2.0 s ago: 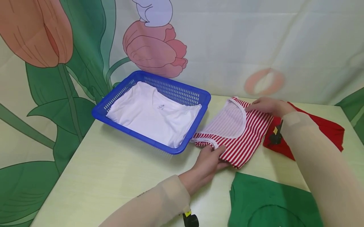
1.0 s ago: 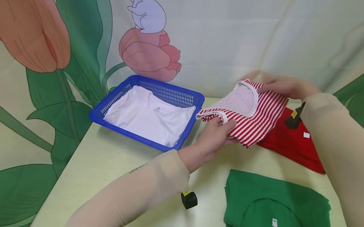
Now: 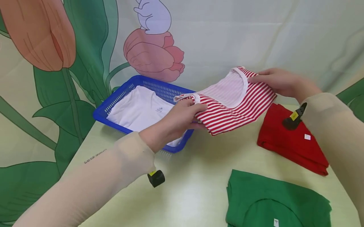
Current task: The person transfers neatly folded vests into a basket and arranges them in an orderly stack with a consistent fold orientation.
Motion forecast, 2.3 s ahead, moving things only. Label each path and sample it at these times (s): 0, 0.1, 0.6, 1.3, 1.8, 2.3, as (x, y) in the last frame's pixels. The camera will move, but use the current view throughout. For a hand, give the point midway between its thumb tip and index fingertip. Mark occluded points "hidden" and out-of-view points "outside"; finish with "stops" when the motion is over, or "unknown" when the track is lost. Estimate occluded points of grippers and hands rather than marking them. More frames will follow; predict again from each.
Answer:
red and white striped vest: (230, 104) (225, 104) (194, 107) (169, 111) (159, 111) (154, 111)
left hand: (201, 107) (194, 105) (163, 98) (143, 95) (139, 90) (136, 86)
right hand: (237, 86) (233, 86) (212, 89) (191, 98) (182, 105) (173, 107)

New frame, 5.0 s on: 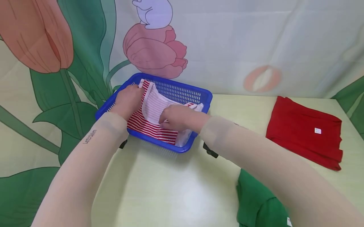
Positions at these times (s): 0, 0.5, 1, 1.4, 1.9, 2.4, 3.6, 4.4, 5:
solid red vest: (305, 131) (305, 131) (305, 131) (305, 131) (305, 131) (305, 131) (305, 131) (319, 133) (314, 130)
left hand: (141, 97) (139, 103) (141, 104) (152, 95) (181, 94) (210, 103) (243, 129) (230, 131) (226, 132)
right hand: (161, 125) (174, 132) (174, 130) (182, 111) (218, 106) (244, 114) (264, 125) (262, 123) (259, 127)

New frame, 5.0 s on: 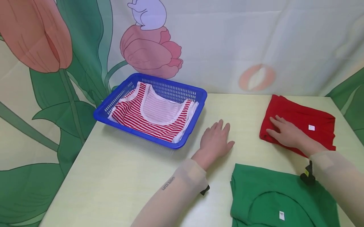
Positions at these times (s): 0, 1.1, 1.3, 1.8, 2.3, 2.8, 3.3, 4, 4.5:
solid red vest: (299, 125) (293, 132) (294, 133) (292, 132) (286, 133) (279, 128) (277, 125) (274, 121) (270, 119)
right hand: (255, 125) (252, 135) (254, 122) (254, 122) (248, 125) (244, 127) (240, 129) (238, 132) (240, 135)

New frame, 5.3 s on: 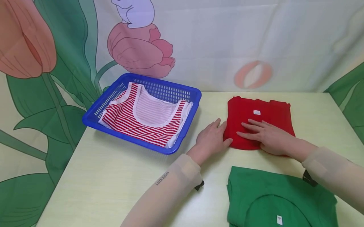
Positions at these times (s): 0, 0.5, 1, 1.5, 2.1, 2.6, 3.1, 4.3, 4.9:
left hand: (219, 129) (222, 124) (223, 120) (221, 116) (221, 115) (222, 117) (224, 117) (229, 120) (228, 117)
right hand: (238, 137) (255, 127) (281, 123) (292, 127) (285, 127) (281, 126) (275, 125) (266, 125) (270, 120)

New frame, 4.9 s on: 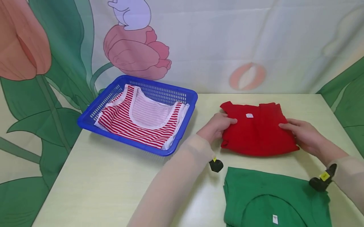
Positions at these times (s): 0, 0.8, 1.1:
solid red vest: (256, 129) (250, 110) (236, 102)
left hand: (224, 118) (216, 94) (204, 88)
right hand: (265, 121) (261, 101) (249, 94)

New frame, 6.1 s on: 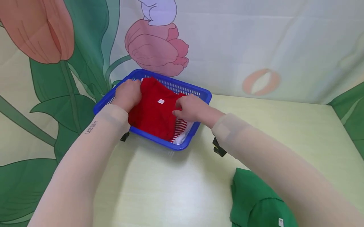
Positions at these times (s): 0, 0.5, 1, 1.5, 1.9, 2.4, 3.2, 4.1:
solid red vest: (156, 111) (157, 110) (159, 110) (171, 108) stops
left hand: (141, 93) (149, 99) (149, 101) (170, 98) (186, 104) (204, 130) (222, 164) (235, 179)
right hand: (172, 112) (167, 123) (171, 122) (205, 113) (229, 122) (246, 140) (267, 171) (280, 190)

